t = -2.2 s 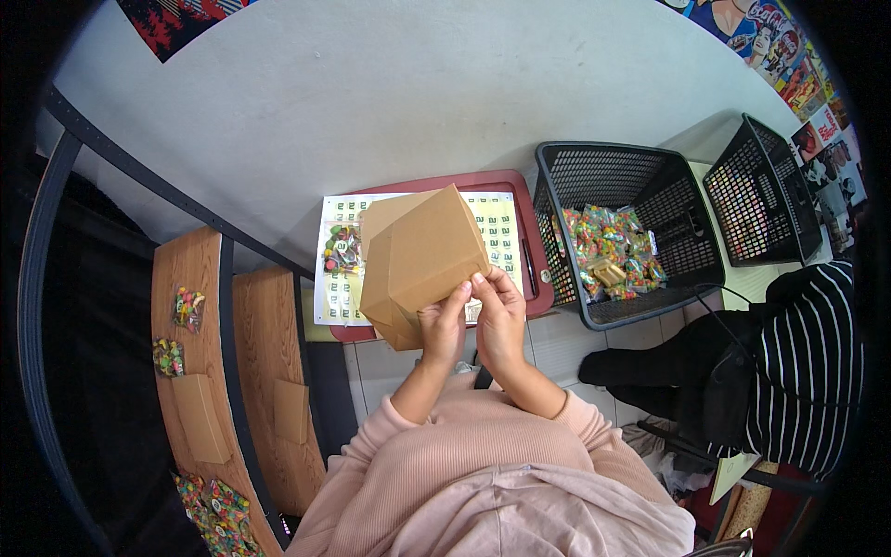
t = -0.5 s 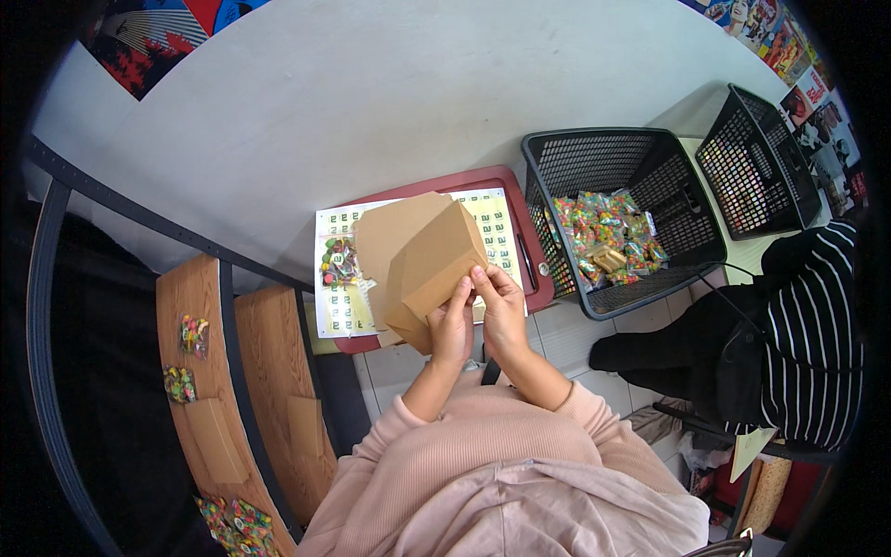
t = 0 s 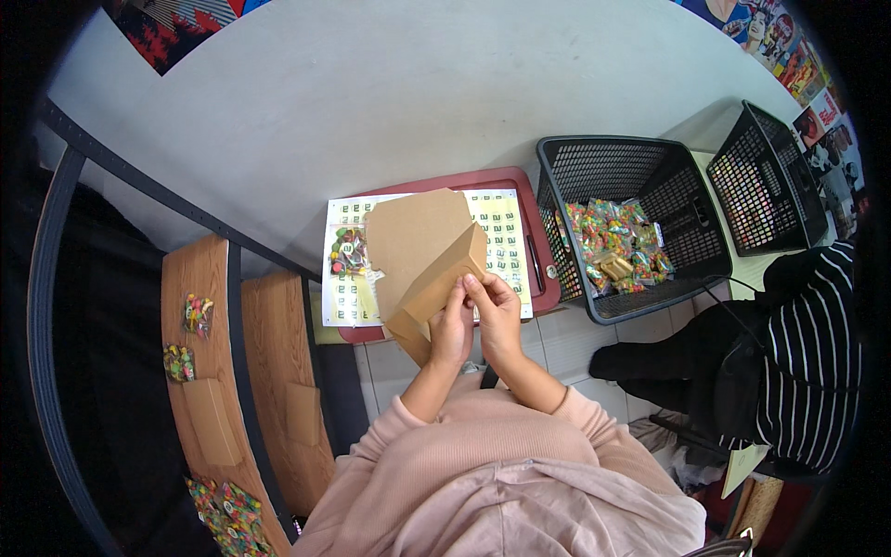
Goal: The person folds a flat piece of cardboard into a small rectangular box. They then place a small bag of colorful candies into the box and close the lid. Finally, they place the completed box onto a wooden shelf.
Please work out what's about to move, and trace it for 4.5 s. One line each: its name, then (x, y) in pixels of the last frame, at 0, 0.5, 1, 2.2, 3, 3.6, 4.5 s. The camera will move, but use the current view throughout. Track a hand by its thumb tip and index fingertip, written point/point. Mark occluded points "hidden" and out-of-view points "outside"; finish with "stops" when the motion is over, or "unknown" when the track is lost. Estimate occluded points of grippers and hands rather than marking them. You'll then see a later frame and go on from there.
brown cardboard box: (437, 288) (422, 298) (484, 304) (432, 318) (443, 271) (427, 264) (431, 282)
clear bag of colorful candies: (348, 249) (348, 249) (348, 249) (348, 249) (357, 249) (345, 244) (435, 265)
left hand: (458, 281)/(463, 272) (438, 279)/(449, 270) (412, 278)/(437, 277) (377, 316)/(403, 311) (355, 256)/(352, 285) (343, 267)/(346, 261) (403, 298)/(393, 296)
right hand: (469, 275)/(465, 281) (465, 287)/(457, 295) (516, 269)/(509, 265) (482, 296)/(475, 300) (479, 244)/(479, 250) (457, 276)/(461, 244) (454, 268)/(450, 264)

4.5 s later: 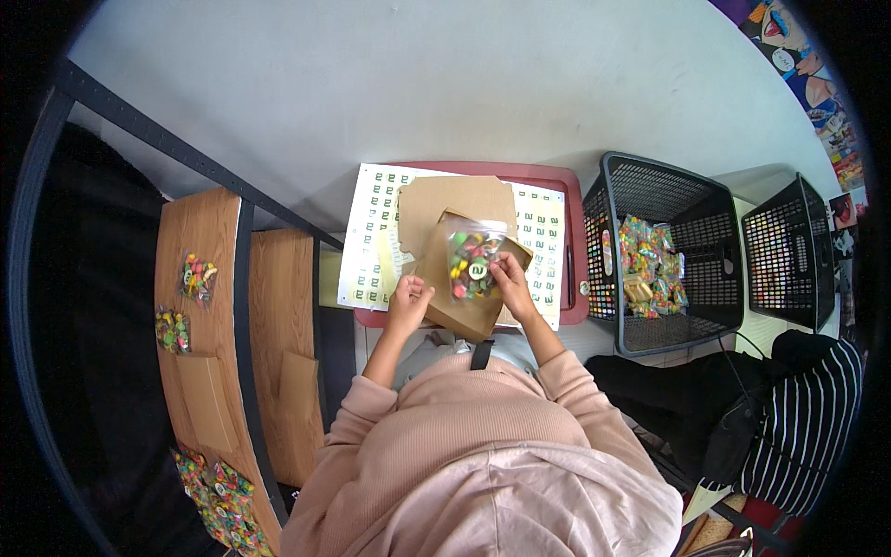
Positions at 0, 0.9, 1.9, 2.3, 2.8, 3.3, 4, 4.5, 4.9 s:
brown cardboard box: (469, 281) (474, 269) (471, 269) (471, 269) (471, 269) (471, 269) (485, 263) (474, 294) (473, 272)
clear bag of colorful candies: (473, 260) (449, 288) (456, 289) (453, 290) (440, 283) hidden hidden hidden hidden
clear bag of colorful candies: (198, 278) (198, 278) (197, 275) (306, 288) (473, 302) (447, 286) (470, 291) hidden hidden
left hand: (431, 288)/(420, 284) (446, 315)/(434, 301) (237, 273)/(199, 273) (309, 309)/(297, 301) (415, 331)/(395, 305) (457, 321)/(453, 280) (446, 257)/(441, 236) (420, 285)/(433, 267) (437, 282)/(421, 252)
right hand: (490, 266)/(487, 260) (463, 314)/(447, 287) (468, 323)/(453, 298) (443, 310)/(443, 287) (478, 306)/(486, 288) (459, 307)/(465, 272) (521, 284)/(541, 267) (521, 316)/(514, 289) (529, 298)/(522, 281)

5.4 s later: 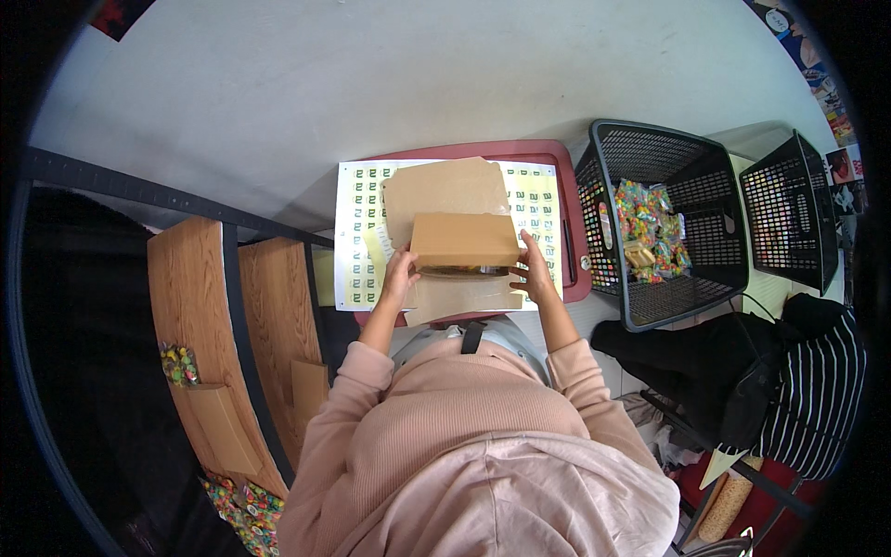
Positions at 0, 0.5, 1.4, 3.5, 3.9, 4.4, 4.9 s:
right hand: (524, 234)/(508, 252) (508, 257)/(506, 259) stops

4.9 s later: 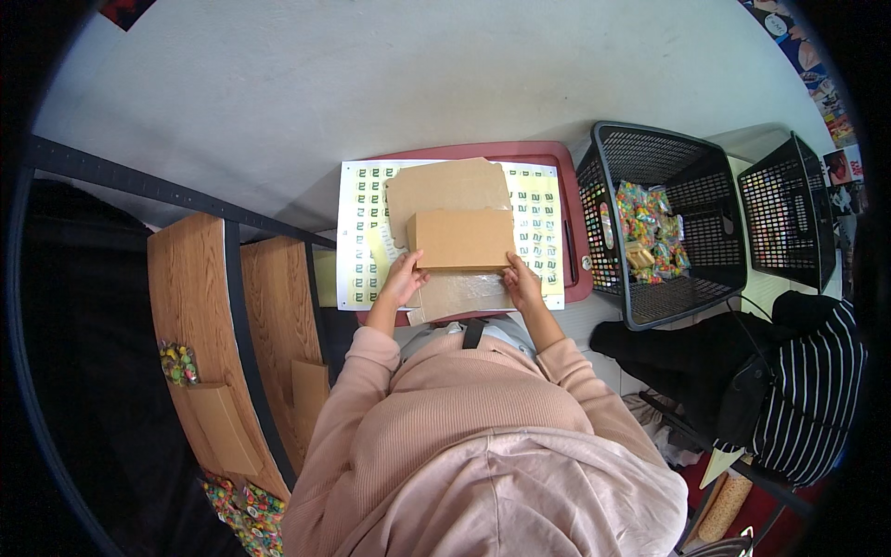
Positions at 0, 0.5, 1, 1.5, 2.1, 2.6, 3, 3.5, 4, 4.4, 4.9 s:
brown cardboard box: (464, 240) (460, 239) (471, 247) (482, 293) (432, 321) (372, 420) (228, 454) (215, 452) stops
flat die-cut cardboard sheet: (450, 198) (450, 198) (450, 198) (450, 198) (450, 198) (450, 198) (450, 198) (450, 198) (450, 198) (450, 198) (453, 234)
left hand: (418, 251)/(421, 251) (421, 253)/(405, 238) (434, 260)/(414, 235) (438, 327)/(416, 278) (397, 354)/(368, 328) (371, 457)/(358, 437) (331, 487)/(318, 468) (248, 474)/(238, 472) (247, 482)/(243, 494) (311, 432)/(288, 439) (410, 288)/(391, 281)
right hand: (510, 253)/(510, 257) (503, 254)/(511, 246) (528, 245)/(521, 237) (551, 271)/(539, 246) (484, 260)/(475, 245) (382, 379)/(377, 368) (210, 385)/(223, 380) (194, 380)/(201, 362) (196, 391)/(200, 370) (402, 320)/(395, 307) (512, 271)/(523, 251)

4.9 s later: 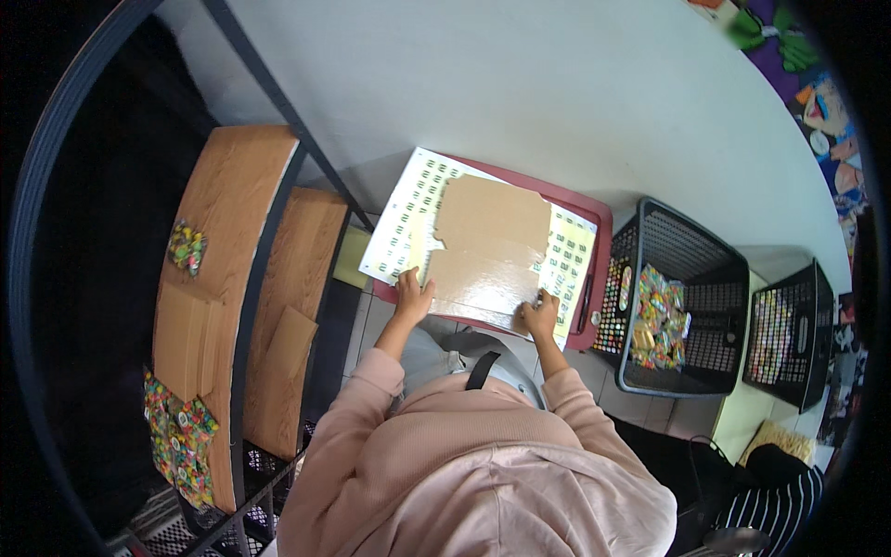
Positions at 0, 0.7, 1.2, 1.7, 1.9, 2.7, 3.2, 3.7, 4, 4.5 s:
flat die-cut cardboard sheet: (487, 251) (487, 251) (490, 252) (491, 247) (488, 243) (500, 243) (479, 265) (497, 223) (504, 248) (499, 242)
left hand: (431, 281)/(415, 269) (436, 290)/(420, 270) (438, 285)/(423, 265) (437, 280)/(434, 267) (428, 280)/(422, 267) (453, 285)/(438, 258) (408, 265)/(419, 251) (412, 251)/(381, 224) (452, 276)/(436, 249) (450, 263)/(435, 235)
right hand: (526, 304)/(542, 291) (520, 308)/(534, 293) (526, 303)/(539, 290) (522, 301)/(529, 291) (520, 300)/(532, 288) (520, 282)/(534, 243) (544, 263)/(526, 245) (550, 273)/(550, 261) (541, 284)/(544, 277) (530, 276)/(549, 265)

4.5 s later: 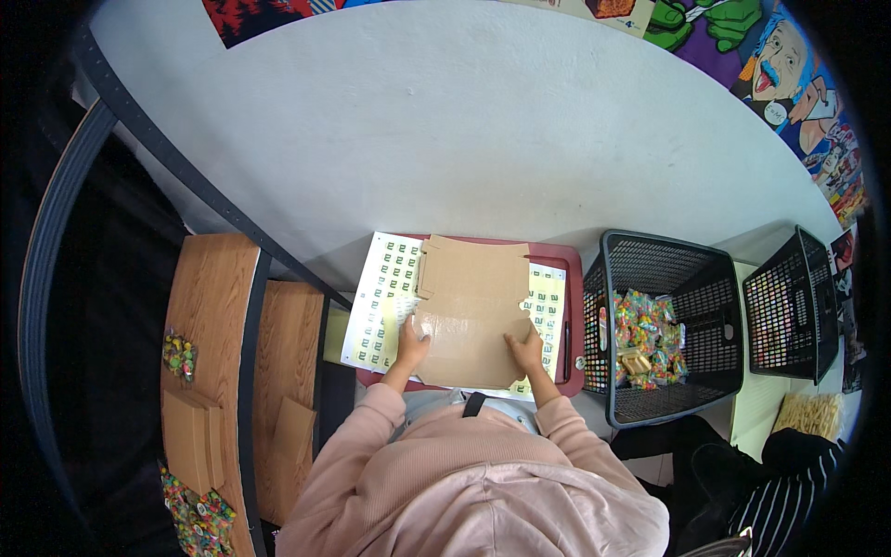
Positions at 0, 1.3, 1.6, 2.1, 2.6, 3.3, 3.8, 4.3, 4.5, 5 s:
left hand: (429, 336)/(411, 312) (429, 354)/(420, 329) (436, 361)/(418, 332) (447, 365)/(425, 330) (460, 366)/(429, 330) (487, 365)/(448, 335) (482, 363)/(450, 336) (465, 389)/(442, 344) unknown
right hand: (509, 335)/(526, 320) (514, 349)/(524, 323) (500, 360)/(514, 326) (476, 364)/(506, 328) (459, 366)/(486, 335) (460, 381)/(484, 335) (461, 393)/(484, 336) (474, 386)/(498, 343) stops

